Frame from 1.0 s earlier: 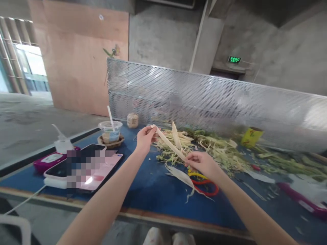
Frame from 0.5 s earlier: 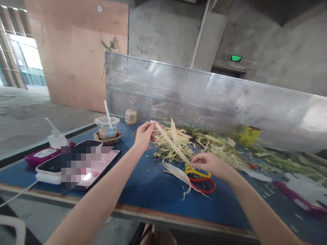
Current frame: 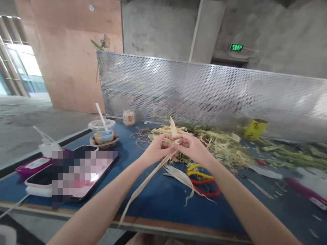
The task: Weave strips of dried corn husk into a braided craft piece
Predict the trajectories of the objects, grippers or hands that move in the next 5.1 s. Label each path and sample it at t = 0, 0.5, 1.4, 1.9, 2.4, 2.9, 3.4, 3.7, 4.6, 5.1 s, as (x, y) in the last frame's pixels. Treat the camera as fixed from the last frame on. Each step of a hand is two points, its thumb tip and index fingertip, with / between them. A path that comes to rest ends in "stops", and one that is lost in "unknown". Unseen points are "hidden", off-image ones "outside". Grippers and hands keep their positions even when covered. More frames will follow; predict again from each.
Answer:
long pale corn husk strip: (145, 184) (193, 192) (173, 191) (160, 197) stops
wide pale corn husk: (173, 127) (173, 127) (173, 127) (173, 130) (175, 123) (178, 112) (176, 130) (193, 140) (204, 162) (191, 158)
left hand: (178, 148)/(175, 143) (167, 161)/(158, 164) (164, 156)/(159, 160) (154, 147)/(153, 152) (152, 146)/(150, 150) (171, 142)/(167, 145) (179, 147)/(175, 152) (179, 147)/(179, 148) (204, 133)/(201, 138) (189, 140)/(186, 140)
right hand: (173, 146)/(172, 141) (191, 147)/(190, 142) (172, 153)/(171, 153) (175, 135)/(176, 133) unknown

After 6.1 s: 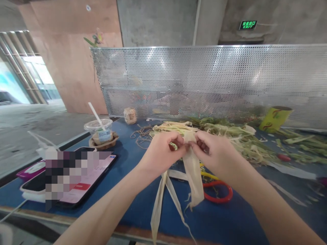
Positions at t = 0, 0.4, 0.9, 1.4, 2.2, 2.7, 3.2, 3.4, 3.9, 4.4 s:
long pale corn husk strip: (158, 204) (158, 204) (158, 204) (158, 204) (158, 204) (157, 205) (176, 191) (186, 185) (191, 185) (195, 193)
wide pale corn husk: (193, 170) (189, 176) (186, 179) (262, 149) (176, 156) (202, 177) (208, 181) (212, 174) (197, 180) (196, 183)
left hand: (187, 147)/(184, 151) (184, 149)/(180, 155) (176, 144)/(177, 149) (125, 118)/(125, 122) (164, 129)/(162, 133) (169, 167)/(164, 168) (183, 149)/(179, 150) (181, 143)/(177, 140) (182, 147)/(177, 144) (183, 148)/(180, 145)
right hand: (193, 143)/(206, 151) (192, 148)/(203, 153) (195, 143)/(201, 150) (263, 125)/(269, 131) (164, 142)/(164, 145) (185, 154)/(184, 159) (189, 150)/(180, 147) (190, 149)/(183, 151) (185, 150)/(177, 147) (182, 152)/(188, 155)

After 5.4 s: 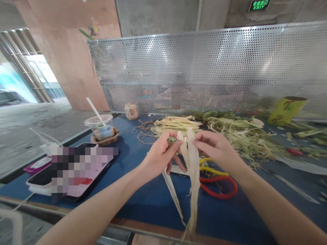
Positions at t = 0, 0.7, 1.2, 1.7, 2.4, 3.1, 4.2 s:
long pale corn husk strip: (186, 157) (178, 186) (187, 186) (196, 177) (193, 195) hidden hidden
wide pale corn husk: (195, 178) (206, 175) (206, 185) (210, 162) (206, 184) (192, 190) (192, 193)
left hand: (183, 143)/(180, 142) (181, 145)/(185, 138) (186, 146)/(186, 140) (183, 143)/(179, 143) (182, 146)/(179, 149) (184, 146)/(182, 147) (176, 148)/(176, 152)
right hand: (192, 143)/(196, 149) (186, 145)/(187, 146) (189, 141)/(192, 143) (198, 137)/(201, 141) (186, 146)/(194, 153) (182, 154)/(184, 157) (178, 158)/(183, 161)

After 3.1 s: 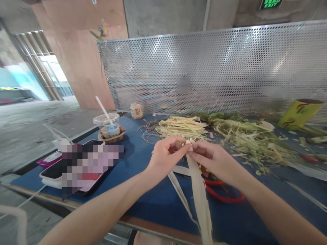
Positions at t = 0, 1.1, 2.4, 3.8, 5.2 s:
wide pale corn husk: (199, 192) (198, 194) (220, 198) (207, 190) (185, 170)
left hand: (191, 146)/(188, 147) (183, 148)/(182, 153) (169, 164)/(161, 163) (185, 148)/(181, 149) (186, 146)/(181, 138)
right hand: (189, 155)/(191, 158) (184, 159)/(189, 162) (185, 157)/(188, 158) (188, 154)/(190, 150) (189, 145)/(191, 143)

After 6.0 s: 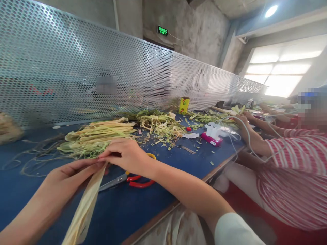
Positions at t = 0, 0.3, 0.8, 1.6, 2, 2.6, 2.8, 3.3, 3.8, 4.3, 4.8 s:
wide pale corn husk: (88, 203) (77, 210) (75, 218) (22, 230) (58, 218) (142, 177) (149, 172) (153, 161) (155, 151) (140, 168) (81, 211)
red and yellow scissors: (136, 176) (136, 176) (133, 176) (153, 152) (160, 153) (196, 150) (200, 149) (204, 148) (198, 145) (180, 155) (167, 170)
left hand: (108, 165)/(105, 161) (99, 158)/(99, 159) (98, 158)/(99, 158) (77, 151)/(82, 150) (109, 150)/(110, 151) (171, 137)/(169, 136) (180, 137)/(180, 138) (183, 134)/(183, 134) (182, 131)/(182, 132) (158, 131)/(157, 130) (113, 143)/(117, 139)
right hand: (99, 160)/(100, 165) (128, 141)/(128, 142) (150, 174)/(141, 169) (152, 158)/(157, 149) (157, 162)/(164, 154) (191, 155)/(197, 151) (197, 156)/(200, 151) (202, 152)/(205, 151) (197, 146)/(206, 154) (178, 155)/(190, 162) (151, 156)/(158, 155)

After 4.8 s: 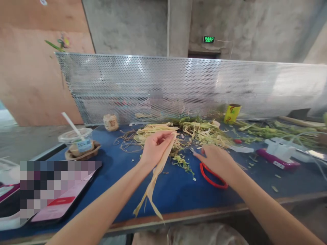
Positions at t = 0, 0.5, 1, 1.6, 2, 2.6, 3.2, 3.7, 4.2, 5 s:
wide pale corn husk: (157, 171) (146, 160) (135, 162) (143, 161) (141, 163) (146, 170) (146, 167) (145, 161) (140, 165) (156, 159)
red and yellow scissors: (208, 173) (215, 170) stops
left hand: (174, 136)/(175, 134) (146, 129)/(147, 127) (139, 129)/(139, 127) (144, 128)/(143, 126) (140, 127)/(140, 126) (150, 133)/(151, 134) (146, 130)/(148, 129) (137, 128)/(139, 127) (142, 117)/(146, 117) (153, 126)/(158, 125)
right hand: (195, 154)/(202, 156) (147, 160)/(146, 163) (151, 167)/(148, 171) (150, 158)/(148, 156) (146, 162)/(150, 173) (140, 186)/(142, 182) (143, 188)/(143, 186) (146, 177)/(145, 179) (153, 159)/(155, 152) (160, 162)/(162, 165)

